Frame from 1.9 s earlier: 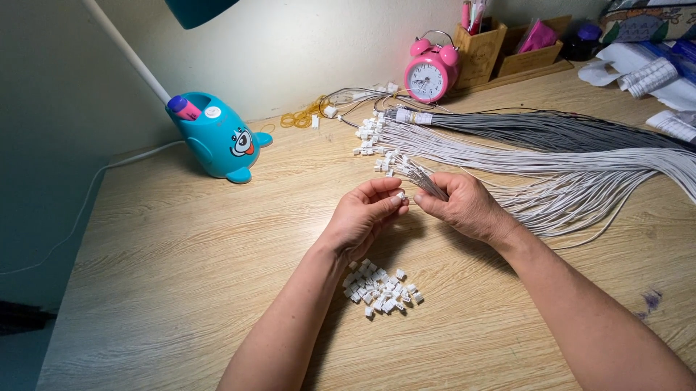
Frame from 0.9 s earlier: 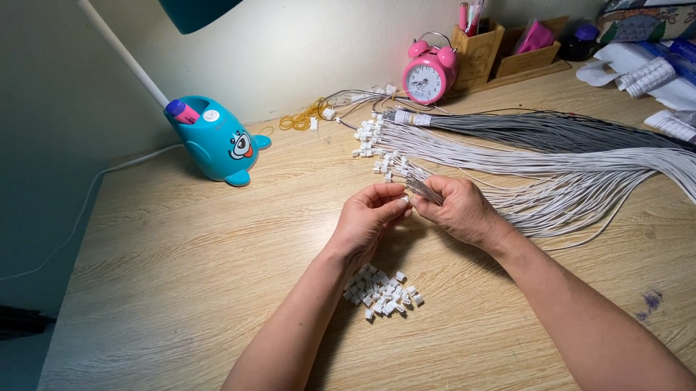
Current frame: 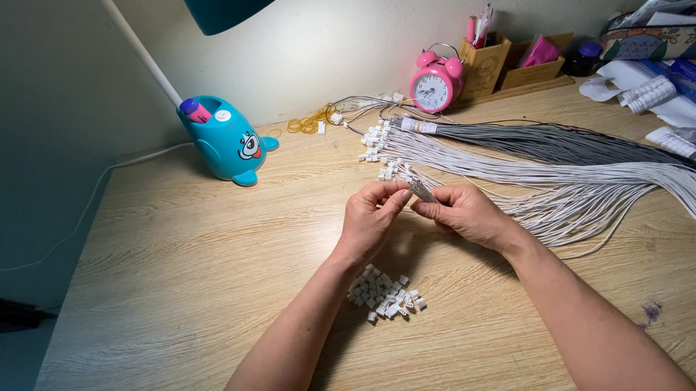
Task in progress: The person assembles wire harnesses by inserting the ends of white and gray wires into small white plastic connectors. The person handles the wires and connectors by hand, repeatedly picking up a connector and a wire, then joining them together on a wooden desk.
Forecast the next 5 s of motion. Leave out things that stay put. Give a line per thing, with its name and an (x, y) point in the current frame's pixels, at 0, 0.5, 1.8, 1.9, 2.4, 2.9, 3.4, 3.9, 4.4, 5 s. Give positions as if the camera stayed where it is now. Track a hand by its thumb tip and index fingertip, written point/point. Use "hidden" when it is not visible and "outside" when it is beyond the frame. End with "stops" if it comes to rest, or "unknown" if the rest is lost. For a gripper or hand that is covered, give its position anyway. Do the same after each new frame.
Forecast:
left hand: (408, 191)/(406, 183) (407, 193)/(409, 196) (414, 287)/(402, 274) (416, 279)/(406, 266) (400, 199)/(409, 191) (401, 196)/(409, 193) (402, 197)/(409, 193) (405, 197)/(408, 196) (403, 197)/(407, 193) (410, 201)/(411, 194)
right hand: (415, 207)/(430, 220) (419, 197)/(425, 203) (423, 195)/(427, 201) (425, 195)/(429, 201) (425, 195)/(432, 204) (426, 199)/(431, 205) (426, 201)/(432, 207) (426, 205)/(434, 211) (422, 203)/(425, 201) (423, 197)/(430, 204)

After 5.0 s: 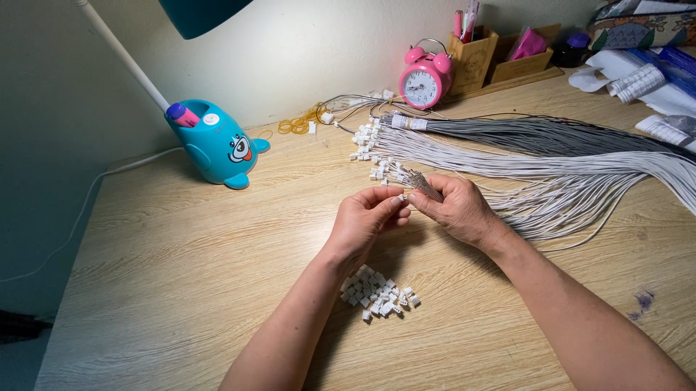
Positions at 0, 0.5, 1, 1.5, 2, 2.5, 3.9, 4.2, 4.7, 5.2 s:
left hand: (401, 198)/(402, 192) (401, 196)/(403, 187) (397, 187)/(395, 177) (395, 192)/(396, 197) (395, 195)/(398, 188) (393, 196)/(396, 191) (402, 230)/(400, 223) (391, 197)/(393, 185) stops
right hand: (414, 194)/(421, 200) (410, 194)/(420, 205) (406, 198)/(423, 213) (406, 195)/(410, 197) (410, 192)/(417, 199) (420, 175)/(421, 187) (415, 187)/(428, 204) (415, 188)/(422, 200) (415, 197)/(417, 194) (411, 200)/(414, 196)

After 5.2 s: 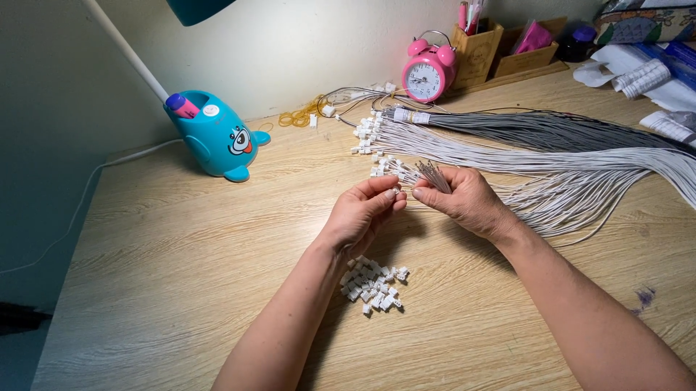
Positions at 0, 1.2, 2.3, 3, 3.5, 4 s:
right hand: (413, 194)/(416, 189) (418, 194)/(419, 191) (419, 189)/(431, 199) (417, 188)/(430, 198) (414, 188)/(424, 196) (408, 185)/(424, 201)

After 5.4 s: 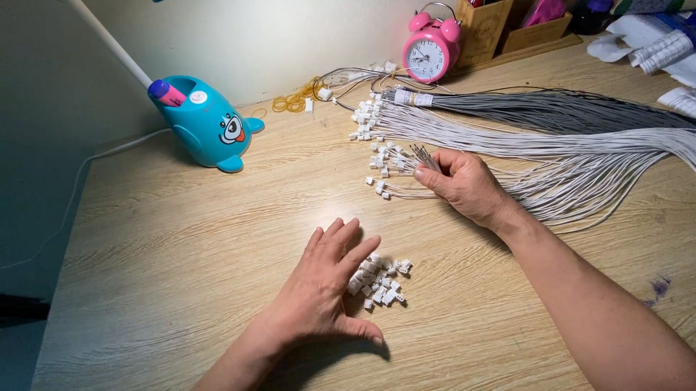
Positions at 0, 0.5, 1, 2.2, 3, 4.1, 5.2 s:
pile of small white connectors: (380, 280) (423, 250) hidden (403, 247) stops
left hand: (378, 348)/(376, 240) (446, 270)/(430, 220) (438, 245)/(435, 243) (396, 185)/(395, 167) (397, 187)/(397, 173) (394, 186)/(397, 174) (394, 182)/(397, 174)
right hand: (415, 173)/(427, 183) (414, 174)/(422, 180) (417, 172)/(421, 175) (421, 183)/(424, 181) (422, 186)/(423, 181) (423, 183)/(422, 176) (418, 188)/(421, 184)

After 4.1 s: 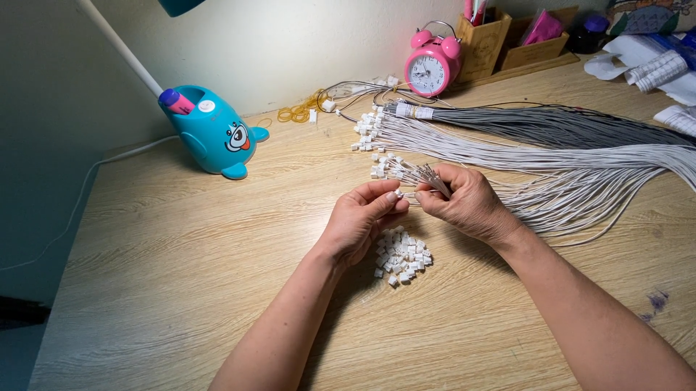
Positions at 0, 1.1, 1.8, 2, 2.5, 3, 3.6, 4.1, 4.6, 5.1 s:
bundle of white wires: (555, 195) (557, 195) (557, 196) (558, 196) (558, 197) (557, 196) (577, 190) (562, 190) (582, 188) (580, 164)
bundle of gray wires: (558, 125) (558, 125) (558, 125) (558, 125) (558, 125) (558, 125) (558, 125) (558, 125) (589, 134) (594, 110)
left hand: (394, 196)/(397, 184) (393, 192)/(397, 185) (402, 191)/(403, 185) (398, 186)/(397, 177) (396, 189)/(395, 179) (408, 191)/(401, 184) (419, 189)/(415, 180) (409, 174)/(408, 174) (435, 153)/(434, 153) (440, 164)/(439, 162)
right hand: (422, 193)/(421, 187) (418, 199)/(420, 194) (417, 195)/(422, 193) (414, 191)/(417, 192) (414, 191)/(419, 194) (410, 196)/(414, 196) (423, 200)/(426, 180) outside outside outside

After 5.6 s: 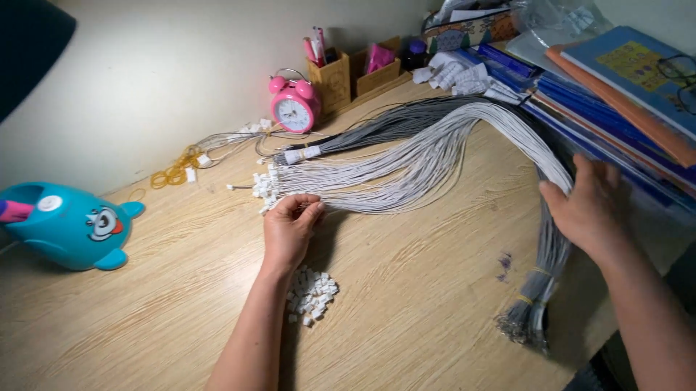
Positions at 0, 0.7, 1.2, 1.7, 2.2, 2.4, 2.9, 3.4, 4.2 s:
bundle of white wires: (424, 172) (410, 170) (419, 170) (407, 160) (415, 163) (416, 168) (422, 164) stops
bundle of gray wires: (424, 114) (400, 124) stops
pile of small white connectors: (311, 295) (311, 295) (311, 295) (311, 295) (311, 295) (311, 295) (311, 295) (310, 294) (337, 259)
left hand: (322, 204)/(320, 201) (330, 218)/(326, 210) (328, 240)/(316, 213) (300, 204)/(302, 211) (304, 209)/(303, 199) (305, 210)/(305, 206) (307, 207)/(309, 208) (332, 340)/(294, 257) (337, 235)/(338, 227)
right hand: (544, 184)/(579, 157) (320, 226)/(310, 214) (321, 193)/(324, 199) (315, 196)/(321, 205) (322, 212)/(328, 212) (320, 222)/(327, 218) (324, 204)/(330, 210) (326, 203)/(333, 208) (341, 194)/(349, 201)

